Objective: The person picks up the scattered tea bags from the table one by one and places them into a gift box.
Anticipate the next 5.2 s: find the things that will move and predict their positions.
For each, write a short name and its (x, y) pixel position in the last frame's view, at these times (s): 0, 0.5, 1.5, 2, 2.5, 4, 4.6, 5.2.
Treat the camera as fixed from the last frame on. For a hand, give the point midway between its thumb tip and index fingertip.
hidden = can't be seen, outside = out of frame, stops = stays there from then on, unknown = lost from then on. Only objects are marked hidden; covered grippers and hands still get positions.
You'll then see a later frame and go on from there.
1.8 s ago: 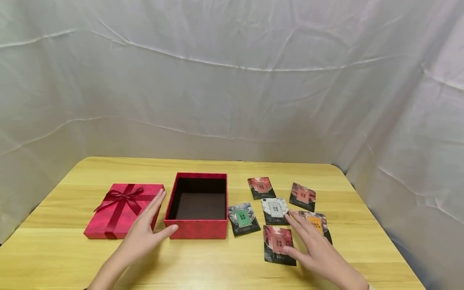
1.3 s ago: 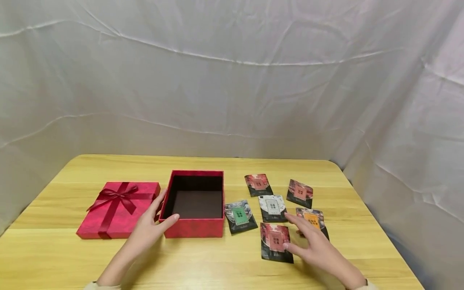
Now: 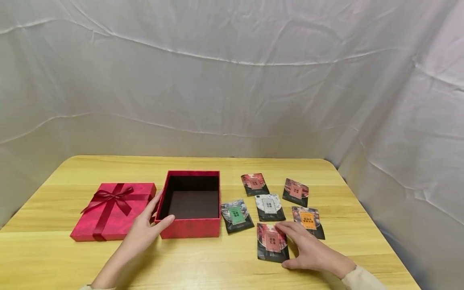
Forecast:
red and black tea bag: (273, 242) (272, 241) (257, 207) (226, 196) (203, 191) (193, 209) stops
right hand: (279, 244) (278, 242) (263, 210) (234, 197) (212, 191) (211, 190) (241, 192) (242, 214)

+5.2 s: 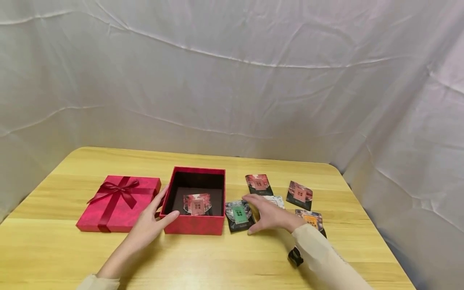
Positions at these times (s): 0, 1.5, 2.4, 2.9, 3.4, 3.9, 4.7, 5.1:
green and black tea bag: (240, 216) (252, 198) (243, 182) (207, 185) (199, 192) (198, 207) stops
right hand: (246, 214) (255, 197) (248, 183) (213, 185) (204, 192) (204, 194) (271, 187) (286, 199)

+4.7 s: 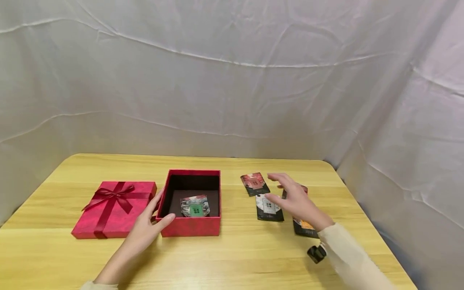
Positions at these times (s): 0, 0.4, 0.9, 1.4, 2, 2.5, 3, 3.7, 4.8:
white and black tea bag: (269, 208) (269, 208) (269, 208) (271, 208) (271, 207) (273, 200) (267, 195) (248, 182) (208, 185)
right hand: (267, 185) (282, 197) (276, 205) (273, 209) (274, 207) (277, 201) (271, 195) (254, 181) (215, 184)

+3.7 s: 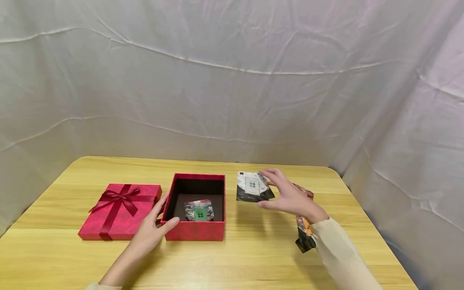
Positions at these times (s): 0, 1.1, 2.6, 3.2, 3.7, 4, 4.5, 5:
white and black tea bag: (253, 187) (214, 189) (207, 212) stops
right hand: (259, 186) (219, 188) (254, 195) (311, 219) (315, 230) (314, 232) (315, 231) (309, 221)

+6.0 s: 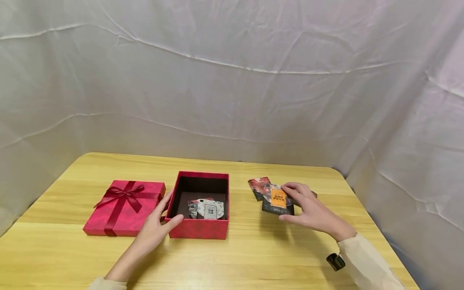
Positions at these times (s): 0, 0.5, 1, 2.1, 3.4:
orange and black tea bag: (278, 199) (259, 194) (240, 187) (207, 188) (200, 209)
right hand: (281, 201) (264, 195) (244, 187) (210, 188) (246, 166)

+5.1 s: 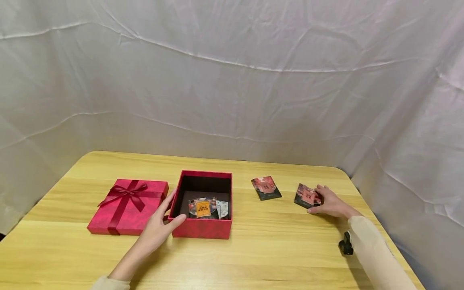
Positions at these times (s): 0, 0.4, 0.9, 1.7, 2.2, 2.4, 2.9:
red and black tea bag: (308, 197) (307, 197) (301, 191) (286, 187) (273, 182) (267, 179) (243, 177)
right hand: (313, 199) (311, 197) (307, 192) (292, 188) (279, 182) (272, 180) (250, 178)

